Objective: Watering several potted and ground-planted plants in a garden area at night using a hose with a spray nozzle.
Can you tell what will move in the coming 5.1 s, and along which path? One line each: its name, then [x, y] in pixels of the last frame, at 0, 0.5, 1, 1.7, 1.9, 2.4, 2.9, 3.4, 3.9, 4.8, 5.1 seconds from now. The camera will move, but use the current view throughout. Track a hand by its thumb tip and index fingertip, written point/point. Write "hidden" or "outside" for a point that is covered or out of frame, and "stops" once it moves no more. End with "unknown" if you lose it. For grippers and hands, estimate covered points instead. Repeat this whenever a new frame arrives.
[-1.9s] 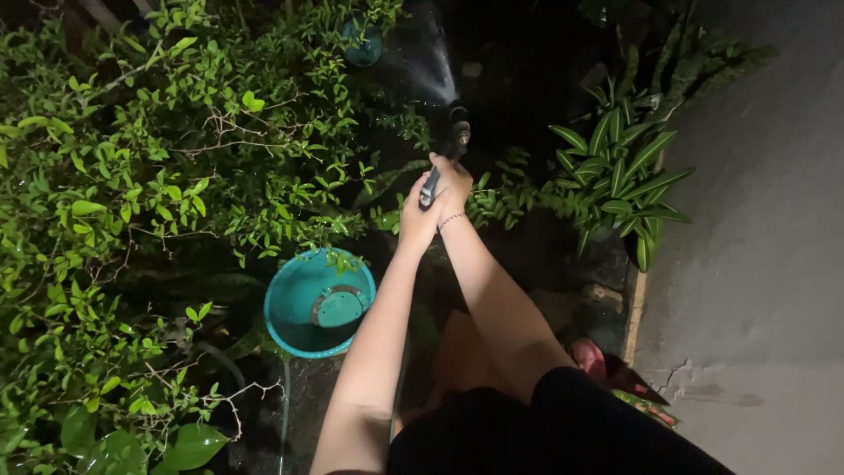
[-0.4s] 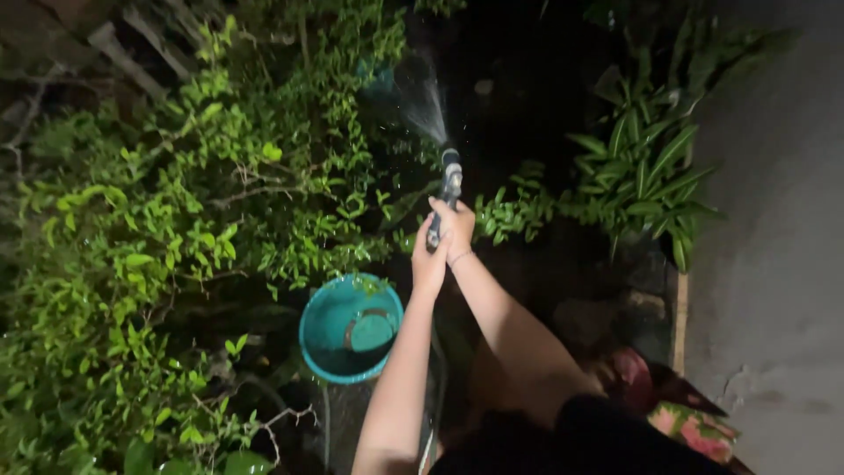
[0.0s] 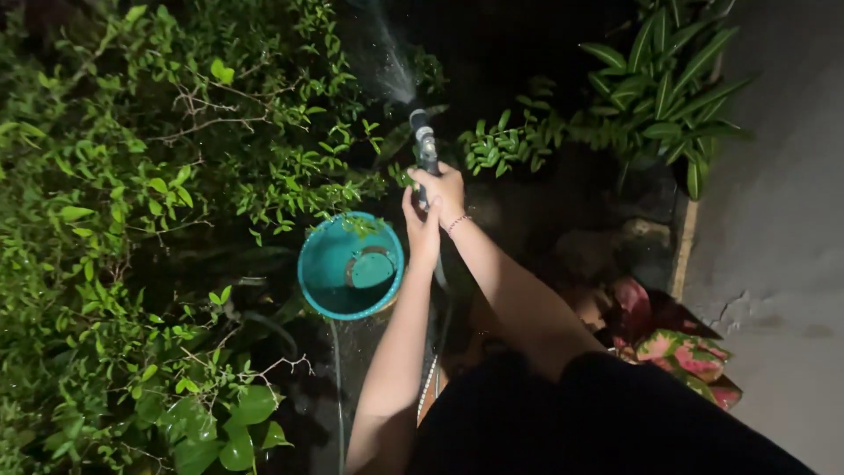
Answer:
garden hose spray nozzle: [425, 144] [394, 190] [393, 202] [379, 217] [392, 202] [403, 190] [409, 171] [414, 178] [398, 213] [411, 231] [396, 235]
left hand: [439, 200]/[410, 186] [419, 229]/[397, 220] [416, 238]/[400, 229] [410, 246]/[388, 243] [417, 238]/[391, 231] [414, 233]/[408, 224] [405, 214]/[412, 197] [410, 217]/[419, 207] [408, 246]/[425, 238] [425, 259]/[432, 248] [406, 262]/[416, 250]
right hand: [412, 169]/[419, 178] [390, 216]/[405, 218] [391, 229]/[403, 227] [382, 244]/[395, 238] [387, 231]/[396, 229] [398, 220]/[409, 224] [398, 198]/[410, 202] [405, 205]/[417, 209] [398, 240]/[411, 239] [417, 260]/[427, 258] [400, 264]/[414, 259]

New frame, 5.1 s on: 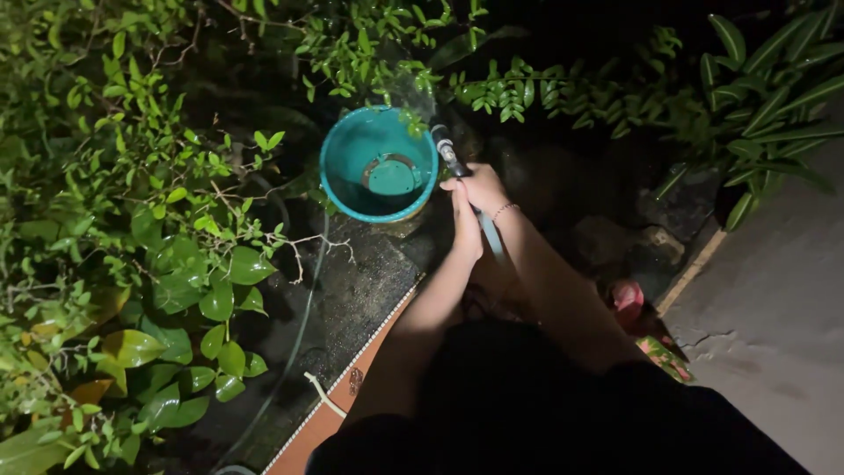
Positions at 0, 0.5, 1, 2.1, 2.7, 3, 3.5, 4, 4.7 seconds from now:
garden hose spray nozzle: [448, 153] [352, 164] [387, 153] [696, 200] [696, 166] [652, 139] [542, 145] [499, 156] [513, 179]
left hand: [457, 185]/[462, 175] [371, 202]/[382, 187] [387, 193]/[410, 181] [659, 237]/[640, 243] [658, 215]/[646, 181] [627, 191]/[610, 156] [545, 190]/[516, 167] [510, 196]/[505, 185] [505, 202]/[529, 203]
right hand: [444, 186]/[458, 185] [362, 204]/[377, 196] [383, 189]/[398, 184] [651, 215]/[647, 226] [666, 180]/[668, 179] [627, 158]/[638, 153] [532, 169]/[546, 164] [500, 186]/[513, 185] [529, 215]/[538, 203]

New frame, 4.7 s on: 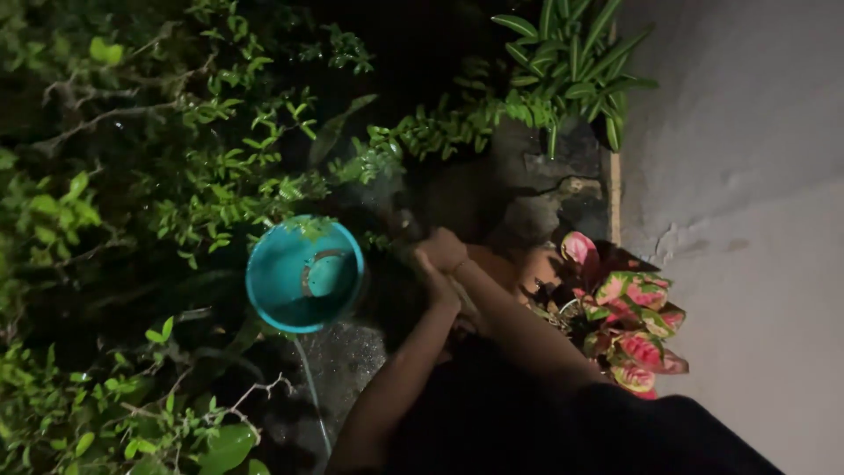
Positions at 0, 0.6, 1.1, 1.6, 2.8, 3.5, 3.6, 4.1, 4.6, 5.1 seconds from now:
garden hose spray nozzle: [409, 232] [503, 165] [437, 185] [367, 236] [377, 215] [378, 206] [375, 205] [380, 194] [382, 197] [378, 203]
left hand: [410, 257]/[436, 243] [495, 207]/[490, 202] [442, 240]/[461, 224] [383, 265]/[395, 246] [391, 254]/[393, 237] [393, 248]/[384, 236] [391, 248]/[383, 235] [395, 244]/[378, 228] [403, 246]/[383, 231] [410, 253]/[386, 228]
right hand: [440, 255]/[441, 242] [486, 190]/[490, 199] [436, 224]/[439, 216] [378, 263]/[388, 251] [385, 248]/[400, 238] [380, 239]/[394, 233] [378, 238]/[392, 233] [375, 227]/[387, 222] [373, 226]/[384, 226] [379, 233]/[378, 230]

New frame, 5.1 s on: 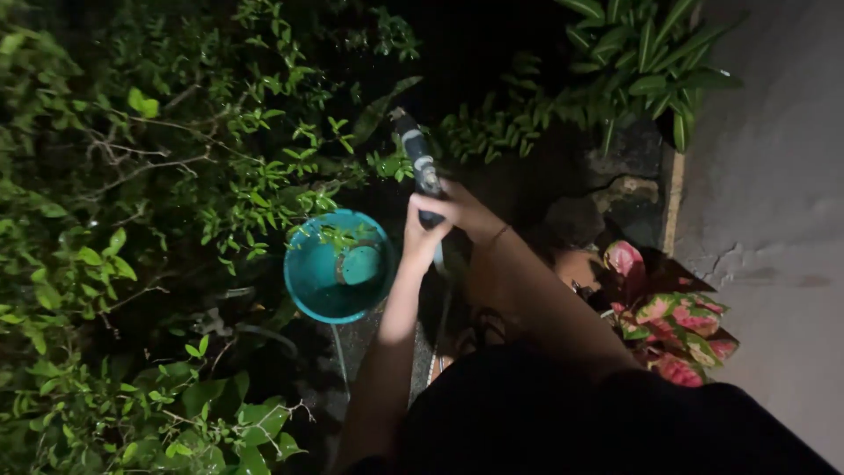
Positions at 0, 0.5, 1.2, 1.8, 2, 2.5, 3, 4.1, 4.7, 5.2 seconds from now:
garden hose spray nozzle: [423, 168] [382, 174] [397, 184] [386, 214] [399, 221] [513, 206] [555, 226] [455, 232] [461, 236] [460, 238]
left hand: [450, 222]/[430, 194] [418, 203]/[413, 197] [427, 222]/[422, 209] [424, 234]/[424, 225] [432, 243]/[438, 242] [515, 245]/[510, 265] [558, 269]/[565, 267] [479, 261]/[491, 263] stops
right hand: [419, 198]/[420, 195] [475, 222]/[468, 213] [412, 229]/[404, 207] [409, 255]/[405, 236] [419, 259]/[419, 246] [503, 253]/[513, 232] [550, 265]/[546, 258] [471, 263]/[482, 273] stops

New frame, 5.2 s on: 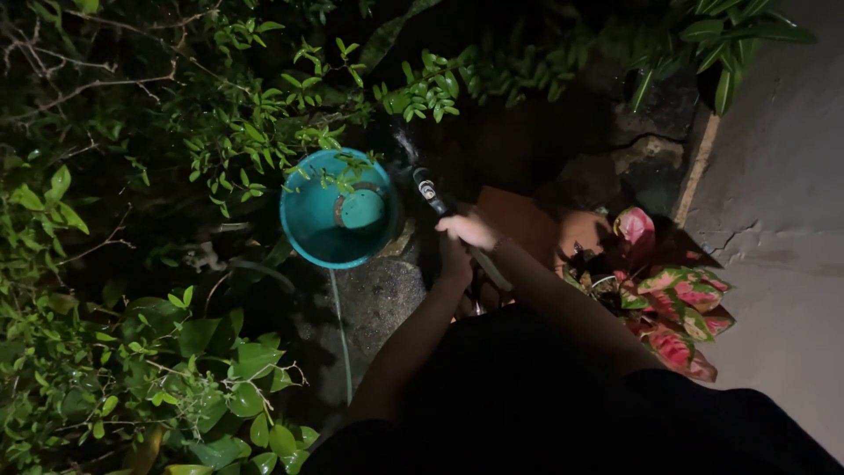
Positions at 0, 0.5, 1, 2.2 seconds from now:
left hand: [448, 222]/[460, 217] [456, 222]/[470, 222] [443, 208]/[460, 200] [438, 200]/[452, 198]
right hand: [439, 225]/[450, 234] [450, 225]/[457, 236] [433, 216]/[439, 226] [449, 256]/[440, 247]

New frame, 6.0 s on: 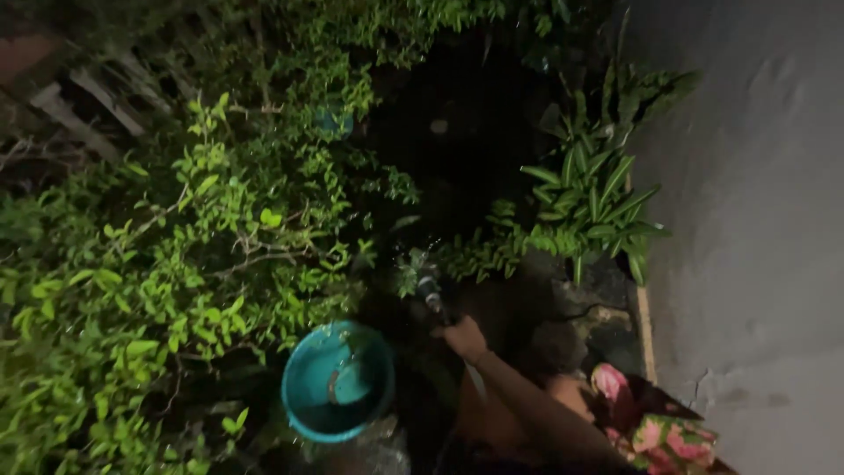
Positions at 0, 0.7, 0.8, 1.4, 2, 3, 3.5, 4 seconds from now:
garden hose spray nozzle: [434, 302] [448, 318] [446, 317] [416, 334] [420, 331] [433, 319] [434, 304] [422, 321]
right hand: [433, 334]/[438, 327] [449, 343]/[454, 341] [450, 343]/[458, 344] [427, 355]/[437, 347] [423, 357]/[437, 351] [439, 346]/[445, 343] [433, 332]/[437, 324] [427, 348]/[434, 340]

